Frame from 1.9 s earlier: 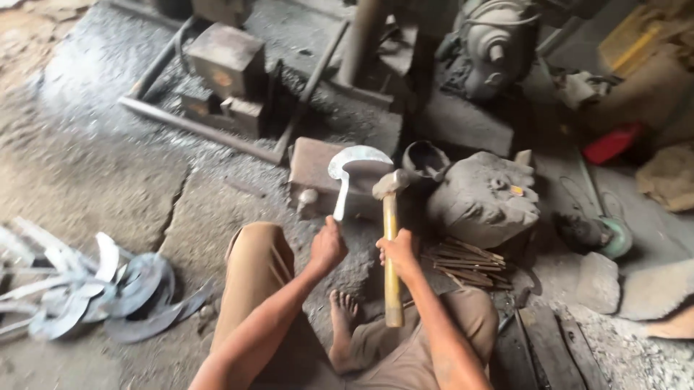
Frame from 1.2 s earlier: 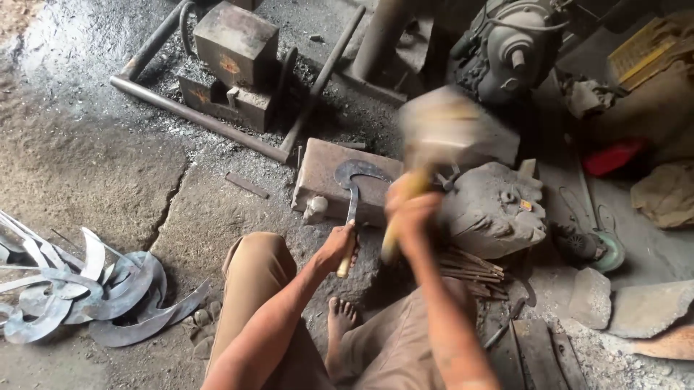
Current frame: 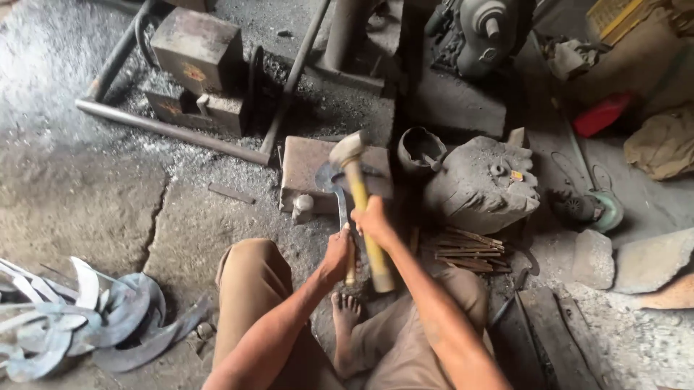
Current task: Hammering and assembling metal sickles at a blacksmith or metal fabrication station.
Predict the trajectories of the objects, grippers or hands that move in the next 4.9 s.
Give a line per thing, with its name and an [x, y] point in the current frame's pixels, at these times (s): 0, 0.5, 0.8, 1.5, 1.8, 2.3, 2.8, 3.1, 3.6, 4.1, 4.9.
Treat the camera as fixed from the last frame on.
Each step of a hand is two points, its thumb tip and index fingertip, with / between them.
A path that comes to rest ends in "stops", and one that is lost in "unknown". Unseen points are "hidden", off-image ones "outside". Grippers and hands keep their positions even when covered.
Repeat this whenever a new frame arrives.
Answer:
hammer with yellow handle: [359, 193] [375, 200] [428, 164] [383, 199] [377, 205] [391, 201] [370, 201] [380, 207] [372, 205] [417, 148] [344, 225]
sickle with wooden handle: [337, 192] [330, 196] [329, 199] [323, 198] [319, 199] [334, 189] [335, 195] [332, 197] [280, 161] [283, 169] [289, 169]
left hand: [347, 229]/[355, 247] [343, 229]/[351, 248] [341, 232]/[350, 253] [336, 231]/[346, 252] [334, 231]/[344, 251] [336, 231]/[326, 240] [330, 222]/[337, 244] [326, 223]/[332, 245] [191, 147]/[206, 147] [225, 130]/[229, 142] [233, 139]/[236, 145]
right hand: [358, 210]/[369, 207] [374, 209]/[382, 209] [400, 186]/[406, 188] [376, 208]/[390, 207] [369, 219]/[380, 218] [375, 215]/[382, 217] [370, 212]/[379, 213] [377, 221]/[385, 219] [358, 205]/[367, 214] [364, 169]/[369, 176] [344, 233]/[350, 229]

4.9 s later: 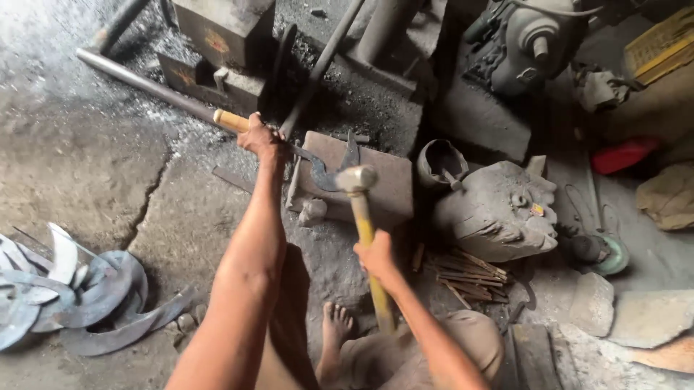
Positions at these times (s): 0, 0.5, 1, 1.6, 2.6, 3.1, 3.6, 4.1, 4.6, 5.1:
hammer with yellow handle: [365, 230] [372, 217] [432, 199] [403, 204] [440, 181] [446, 186] [424, 195] [421, 199] [403, 200] [401, 200]
sickle with wooden handle: [312, 160] [312, 164] [315, 166] [311, 169] [306, 167] [307, 171] [302, 177] stops
left hand: [257, 118]/[258, 126] [255, 114]/[259, 125] [262, 115]/[265, 127] [258, 118]/[260, 126] [261, 112]/[260, 120] [263, 113]/[261, 120] [267, 118]/[264, 125] [269, 117]/[267, 126] [266, 115]/[263, 124] [272, 118]/[269, 126]
right hand: [365, 239]/[370, 235] [367, 234]/[373, 236] [413, 211]/[418, 220] [385, 226]/[394, 228] [405, 206]/[409, 219] [412, 208]/[417, 214] [402, 217]/[407, 223] [401, 218]/[407, 227] [387, 223]/[398, 226] [386, 218]/[396, 218]

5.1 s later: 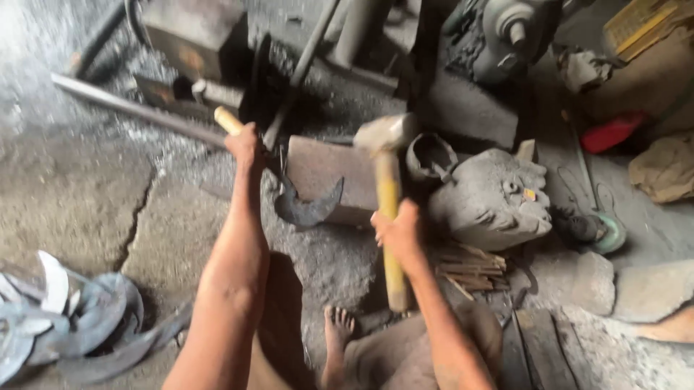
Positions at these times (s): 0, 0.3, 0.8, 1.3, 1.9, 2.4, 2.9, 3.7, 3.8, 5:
hammer with yellow handle: [388, 195] [417, 169] [426, 167] [437, 154] [403, 215] [398, 209] [388, 207] [356, 211] [357, 206] hidden
sickle with wooden handle: [285, 183] [287, 182] [294, 177] [305, 170] [307, 161] [298, 144] [297, 202] [318, 224] [316, 226] hidden
left hand: [254, 124]/[252, 132] [255, 118]/[253, 127] [244, 123]/[245, 129] [246, 125]/[250, 130] [260, 107]/[262, 121] [304, 151]/[271, 134] [308, 203]/[300, 217] [319, 231]/[314, 257] [318, 234]/[311, 260] unknown
right hand: [375, 215]/[385, 214] [389, 191]/[400, 198] [399, 187]/[393, 204] [417, 179]/[402, 193] [395, 213]/[399, 229] [387, 203]/[395, 223] [383, 197]/[383, 208] [346, 202]/[353, 213] [347, 194]/[350, 210] unknown

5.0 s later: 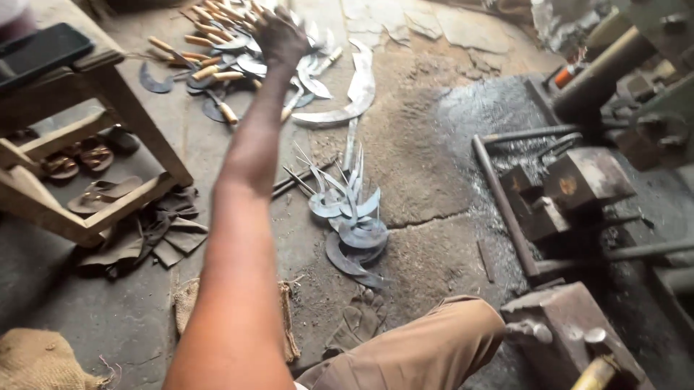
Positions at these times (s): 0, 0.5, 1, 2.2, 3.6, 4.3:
hammer with yellow handle: hidden [569, 373] [569, 373] outside outside outside
curved sickle blade with thin tang: [365, 236] [365, 236] [355, 237] [525, 333] [561, 389] outside
left hand: [299, 27]/[281, 20] [323, 230]/[321, 238] [343, 236]/[340, 239] [513, 338]/[504, 344] [536, 382]/outside [522, 387]/[528, 389]

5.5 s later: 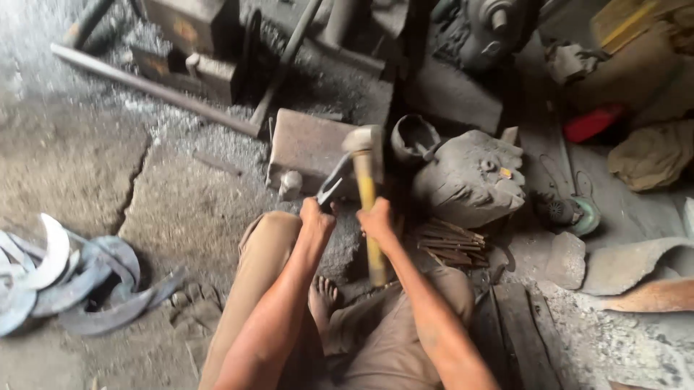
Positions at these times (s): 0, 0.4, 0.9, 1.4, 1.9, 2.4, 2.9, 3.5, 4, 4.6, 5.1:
hammer with yellow handle: [368, 190] [619, 178] [386, 197] [401, 194] [403, 164] [522, 127] [373, 208] [385, 220] [422, 163] [398, 179] [380, 194]
curved sickle blade with thin tang: [330, 187] [332, 187] [325, 185] [322, 176] [314, 177] [310, 171] [307, 175] [311, 204] [318, 234] [316, 256] [308, 262]
left hand: [317, 200]/[322, 198] [319, 200]/[323, 195] [313, 201]/[318, 196] [320, 190]/[312, 200] [314, 194]/[306, 207] [309, 188]/[303, 198] [305, 192]/[301, 200] [308, 217]/[306, 203] [315, 247]/[317, 236] [311, 270]/[314, 259] [296, 275]/[297, 280]
right hand: [370, 205]/[376, 206] [546, 161]/[560, 167] [376, 223]/[384, 222] [385, 219]/[392, 217] [380, 198]/[387, 201] [426, 154]/[434, 158] [370, 229]/[380, 225] [375, 209]/[380, 222] [419, 187]/[410, 194] [392, 185]/[392, 202] [389, 176]/[375, 191]

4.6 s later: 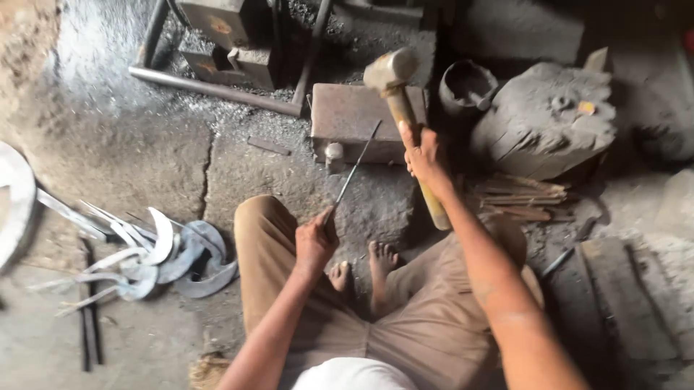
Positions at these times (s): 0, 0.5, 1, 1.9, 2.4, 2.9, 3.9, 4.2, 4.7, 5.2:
hammer with yellow handle: [406, 121] [401, 144] [403, 152] stops
curved sickle blade with thin tang: [334, 206] [332, 214] [221, 223] [158, 282] [199, 230] [246, 247] [389, 297] [397, 300] [392, 254] [356, 181]
short wooden handle: hidden hidden [495, 267] [483, 277] [484, 285] [570, 259] [587, 215] [539, 216] [481, 191] [381, 157]
left hand: [330, 219]/[332, 209] [322, 226]/[323, 231] [198, 235]/[213, 238] [151, 261]/[162, 269] [182, 267]/[189, 270] unknown
right hand: [400, 129]/[406, 147] [408, 124]/[398, 143] [541, 243]/[540, 244] [468, 290]/[479, 285] [471, 277]/[470, 273] [596, 231]/[588, 227] [655, 192]/[624, 196] [595, 170]/[572, 180] [531, 124]/[513, 155] [364, 146]/[364, 143]

